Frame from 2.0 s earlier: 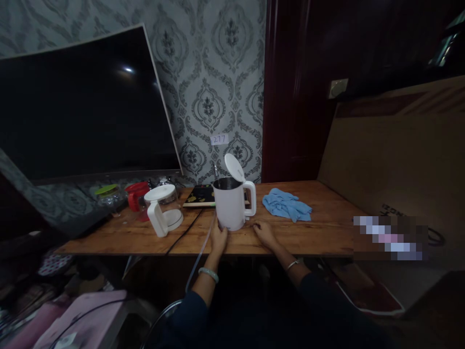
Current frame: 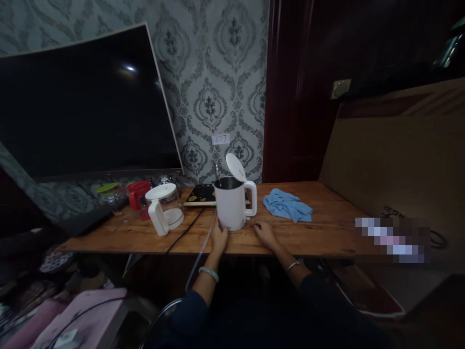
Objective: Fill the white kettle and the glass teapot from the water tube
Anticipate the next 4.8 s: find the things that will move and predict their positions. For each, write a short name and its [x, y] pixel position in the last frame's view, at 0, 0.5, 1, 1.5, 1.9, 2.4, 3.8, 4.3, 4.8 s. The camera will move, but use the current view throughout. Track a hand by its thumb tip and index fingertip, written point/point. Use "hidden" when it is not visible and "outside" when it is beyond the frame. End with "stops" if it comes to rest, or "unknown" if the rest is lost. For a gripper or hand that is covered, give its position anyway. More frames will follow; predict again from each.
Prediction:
blue cloth: [288, 206] [288, 206] [288, 206] [288, 206] [288, 206] [285, 204] [276, 233] stops
right hand: [256, 226]/[249, 226] [255, 226]/[249, 227] [255, 226]/[249, 227] [255, 226]/[249, 226] [274, 211]/[269, 203] [282, 207]/[287, 198] [261, 194]/[261, 198] [258, 202]/[259, 207] [258, 203]/[259, 206]

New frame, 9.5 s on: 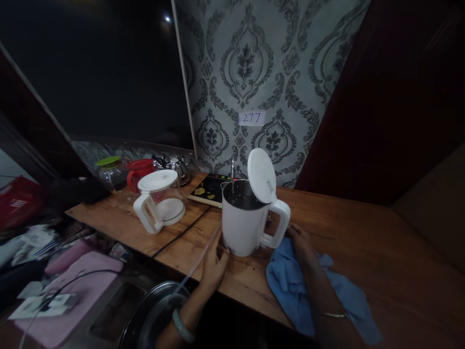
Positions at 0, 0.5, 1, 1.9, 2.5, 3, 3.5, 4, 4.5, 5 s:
right hand: [283, 224]/[282, 226] [282, 224]/[282, 227] [282, 224]/[282, 226] [282, 224]/[282, 227] [283, 224]/[282, 227] [282, 225]/[282, 227] [285, 227]/[284, 228] [281, 229]/[279, 227] [277, 225]/[271, 226] [280, 236]/[269, 231]

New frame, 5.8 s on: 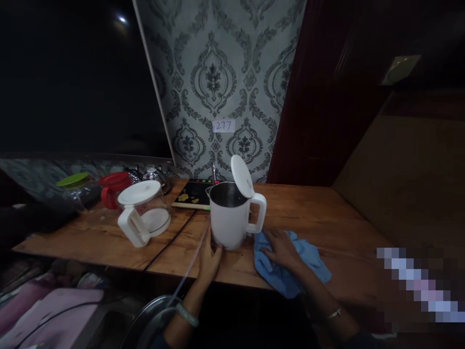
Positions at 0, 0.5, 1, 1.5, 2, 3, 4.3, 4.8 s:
blue cloth: [289, 263] [310, 259] stops
left hand: [221, 242]/[211, 225] [219, 245]/[211, 227] [223, 249]/[211, 225] [221, 246]/[211, 227] [201, 231]/[202, 221] [204, 186]/[202, 184] [207, 181]/[205, 179] [203, 188]/[206, 183]
right hand: [262, 245]/[259, 228] [260, 234]/[260, 220] [253, 227]/[252, 224] [251, 226]/[250, 223] [251, 225]/[247, 226] [252, 230]/[250, 231] [253, 229]/[251, 229] [251, 227]/[248, 226]

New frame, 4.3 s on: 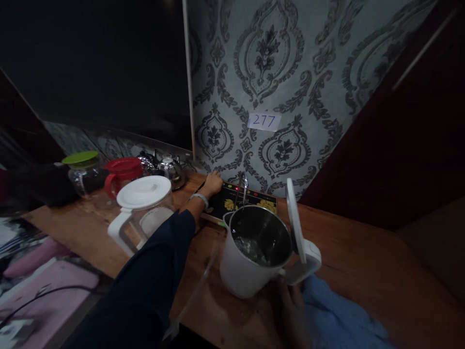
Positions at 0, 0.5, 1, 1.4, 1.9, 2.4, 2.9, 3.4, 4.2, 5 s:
left hand: [226, 184]/[225, 181] [222, 197]/[226, 190] [240, 282]/[219, 247] [236, 285]/[218, 251] [233, 287]/[217, 253] stops

